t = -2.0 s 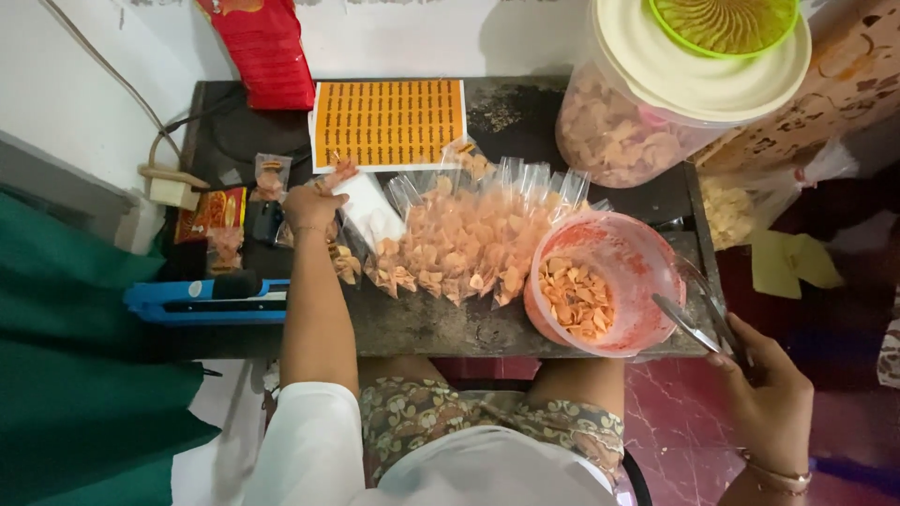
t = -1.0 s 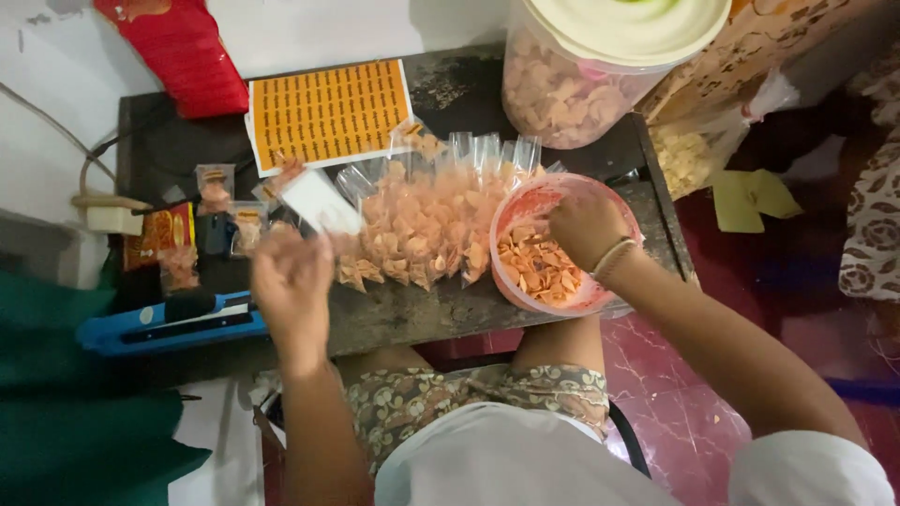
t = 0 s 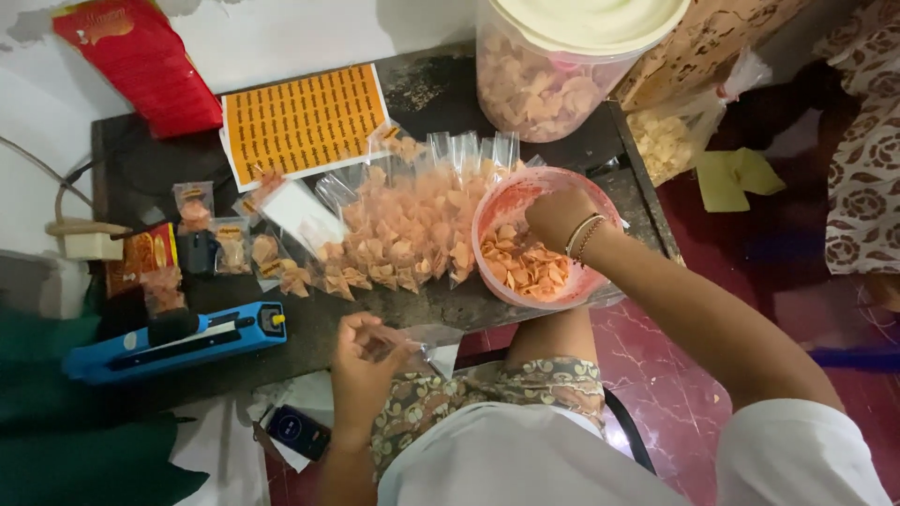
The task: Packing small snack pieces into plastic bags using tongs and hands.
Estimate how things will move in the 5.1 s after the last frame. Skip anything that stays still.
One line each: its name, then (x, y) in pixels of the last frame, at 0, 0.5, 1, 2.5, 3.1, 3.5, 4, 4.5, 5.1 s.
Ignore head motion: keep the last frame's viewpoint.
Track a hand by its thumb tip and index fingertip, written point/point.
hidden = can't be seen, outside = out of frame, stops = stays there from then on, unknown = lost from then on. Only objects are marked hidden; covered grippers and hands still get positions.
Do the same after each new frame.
metal tongs: (527, 232) (521, 231) (524, 232) (511, 231) (514, 232) (514, 234) (537, 224) (607, 188) (600, 214)
small clear plastic bag: (416, 349) (420, 346) (422, 353) (430, 333) (415, 329) (412, 333) (419, 329) (457, 270) (502, 266)
left hand: (416, 342)/(380, 325) (409, 342)/(371, 357) (421, 357)/(399, 350) (415, 343)/(422, 338) (425, 340)/(403, 342) (423, 345)/(399, 343) (438, 333)/(413, 322) (491, 288)/(463, 262) (525, 273)/(500, 249)
right hand: (552, 228)/(558, 239) (536, 232)/(550, 236) (551, 221)/(556, 237) (539, 229)/(527, 223) (542, 229)/(531, 230) (540, 223)/(536, 226) (566, 211)/(560, 214) (680, 169)/(671, 190) (646, 206)/(647, 218)

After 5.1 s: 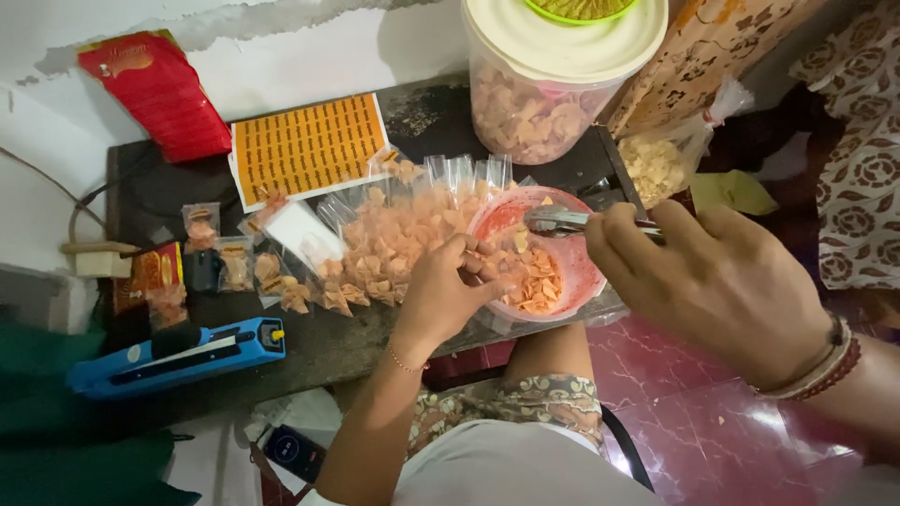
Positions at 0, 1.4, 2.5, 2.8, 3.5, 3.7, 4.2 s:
metal tongs: (579, 224) (573, 255) (598, 207) (592, 229) (538, 256) (529, 255) (526, 261)
small clear plastic bag: (494, 277) (498, 272) (498, 275) (393, 293) (366, 343) stops
left hand: (515, 283)/(492, 261) (521, 283)/(522, 251) (522, 287)/(517, 283) (413, 289)/(405, 263) (390, 342)/(377, 324) stops
right hand: (621, 215)/(623, 226) (623, 244)/(600, 248) (650, 197)/(619, 174) (626, 225)/(620, 226) (559, 246)/(558, 247) (553, 250)/(554, 250) (551, 253)/(556, 254)

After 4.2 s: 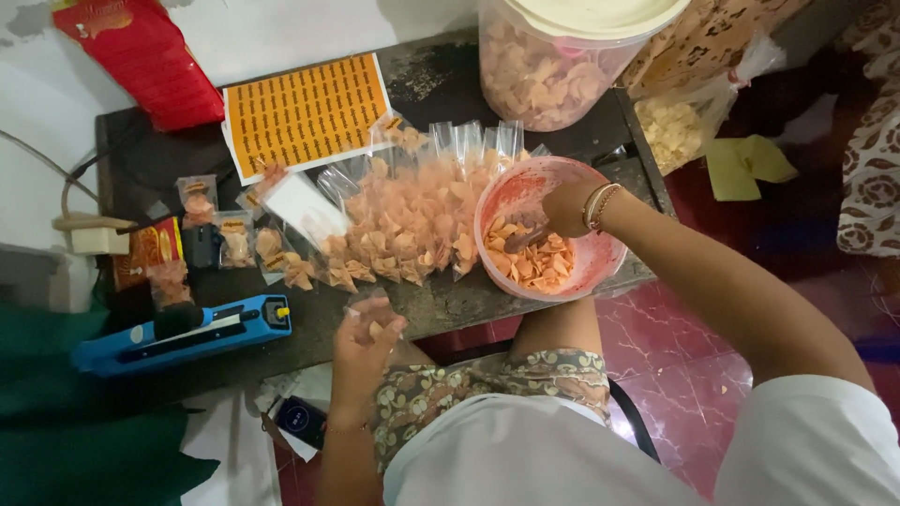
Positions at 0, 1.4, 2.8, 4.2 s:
metal tongs: (534, 235) (610, 175) (625, 184) (645, 170)
small clear plastic bag: (374, 323) (451, 273) (509, 247) (549, 220)
left hand: (400, 321)/(387, 301) (474, 278)/(467, 255) (531, 259)/(523, 245) (572, 237)/(551, 186)
right hand: (560, 228)/(566, 227) (645, 177)/(625, 158) (664, 193)/(639, 166) (696, 160)/(669, 147)

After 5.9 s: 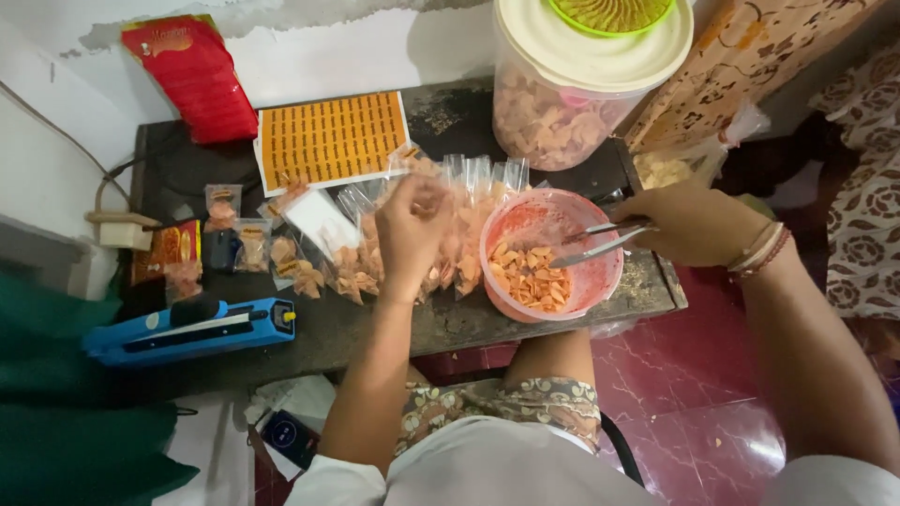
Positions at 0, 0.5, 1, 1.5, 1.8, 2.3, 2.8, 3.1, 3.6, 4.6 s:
metal tongs: (602, 240) (544, 255) (534, 248) (533, 257) (538, 270) (549, 294) (565, 278) (576, 266) (596, 245) (653, 285)
small clear plastic bag: (426, 205) (411, 257) (394, 335) (399, 337) (491, 373) (500, 355) (483, 325) (486, 318) (495, 290) (541, 337)
pink plastic snack bucket: (551, 254) (551, 254) (551, 254) (551, 254) (551, 254) (551, 254) (551, 254) (552, 257) (572, 244) (618, 271)
left hand: (450, 197)/(445, 190) (431, 239)/(412, 233) (406, 322)/(391, 313) (413, 329)/(399, 316) (508, 379)/(502, 341) (530, 358)/(473, 305) (509, 301)/(469, 269) (515, 279)/(498, 265) (538, 253)/(520, 261) (575, 336)/(553, 306)
right hand: (626, 238)/(607, 225) (550, 229)/(550, 238) (547, 246)/(548, 248) (547, 241)/(550, 246) (562, 243)/(564, 254) (580, 267)/(573, 268) (554, 268)/(554, 272) (554, 257)/(558, 266) (620, 252)/(617, 238) (666, 310)/(664, 276)

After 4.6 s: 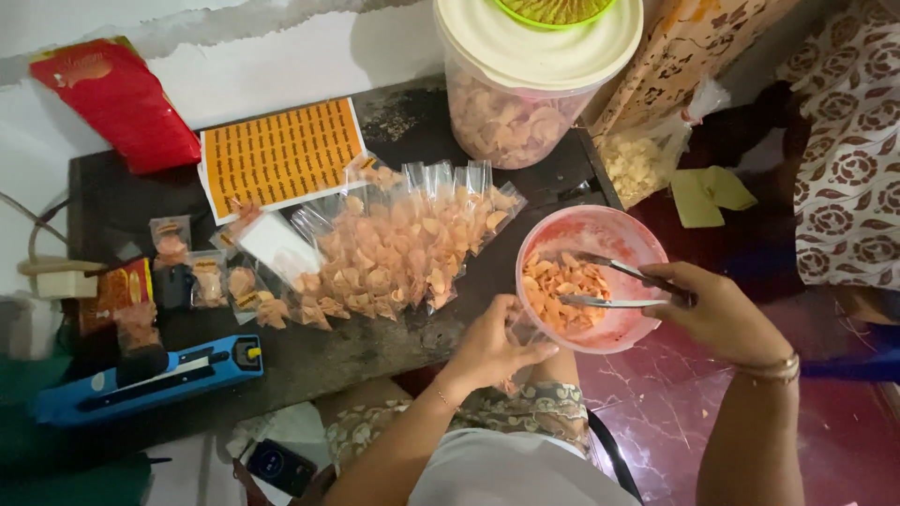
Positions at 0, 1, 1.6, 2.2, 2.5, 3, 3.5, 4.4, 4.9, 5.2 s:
metal tongs: (629, 284) (617, 268) (613, 259) (602, 252) (604, 255) (606, 254) (621, 257) (617, 251) (621, 247) (644, 276)
small clear plastic bag: (519, 351) (467, 340) (371, 334) stops
pink plastic snack bucket: (591, 278) (585, 253) (583, 255) (583, 255) (584, 253) (581, 256) (584, 255) (583, 254) (586, 257) (600, 281)
small black block: (173, 285) (173, 285) (173, 285) (173, 285) (173, 285) (173, 285) (167, 290) (363, 219) (492, 301) (505, 272)
left hand: (553, 349)/(528, 316) (489, 354)/(471, 313) (392, 329)/(371, 323) (375, 333)/(358, 326) (377, 336)/(341, 322) (233, 314)/(213, 304) (209, 268)/(161, 263) (376, 239)/(346, 228) (494, 313)/(486, 303) (498, 287)/(496, 271)
right hand: (644, 310)/(638, 273) (629, 298)/(640, 255) (638, 274)/(634, 253) (626, 267)/(621, 247) (629, 275)/(626, 252) (628, 273)/(625, 253) (646, 278)/(645, 255) (640, 273)/(641, 250) (632, 265)/(643, 245) (648, 296)/(669, 279)

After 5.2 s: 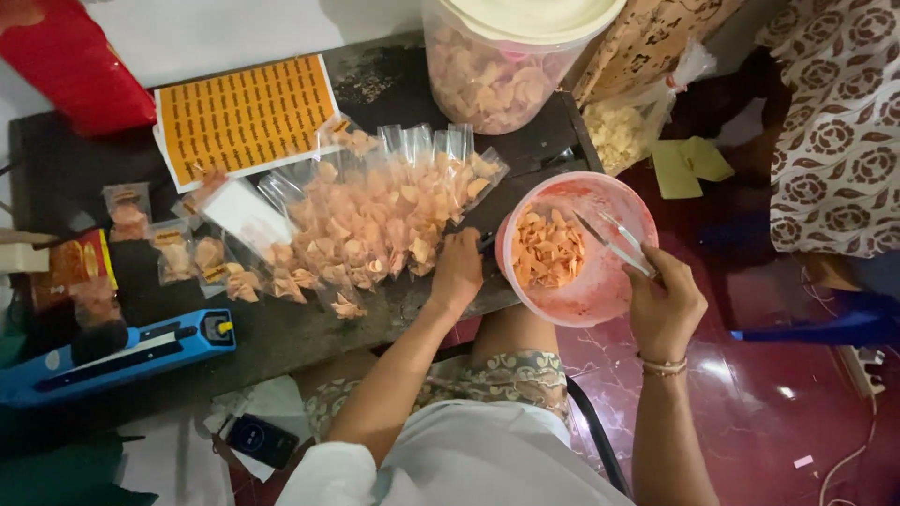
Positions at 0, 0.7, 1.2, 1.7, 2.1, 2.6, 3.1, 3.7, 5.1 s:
metal tongs: (620, 243) (625, 257) (609, 228) (597, 237) (572, 246) (536, 230) (536, 233) (526, 241) (516, 235)
small clear plastic bag: (345, 301) (345, 301) (345, 301) (345, 301) (345, 301) (345, 301) (345, 301) (346, 303) (373, 320)
pink plastic snack bucket: (577, 249) (586, 257) (569, 240) (556, 238) stops
left hand: (475, 256)/(473, 240) (484, 227)/(499, 203) (504, 218)/(512, 202) (469, 262)/(481, 260) (480, 282)/(477, 269) (343, 350)/(353, 330) (353, 316)/(307, 305) (372, 301)/(311, 296) (400, 330)/(363, 312)
right hand: (624, 263)/(645, 246) (626, 277)/(649, 262) (612, 250)/(636, 234) (596, 255)/(619, 237) (592, 259)/(592, 243) (572, 225)/(570, 227) (559, 239)/(577, 237) (535, 246)/(563, 244) (528, 241)/(555, 245)

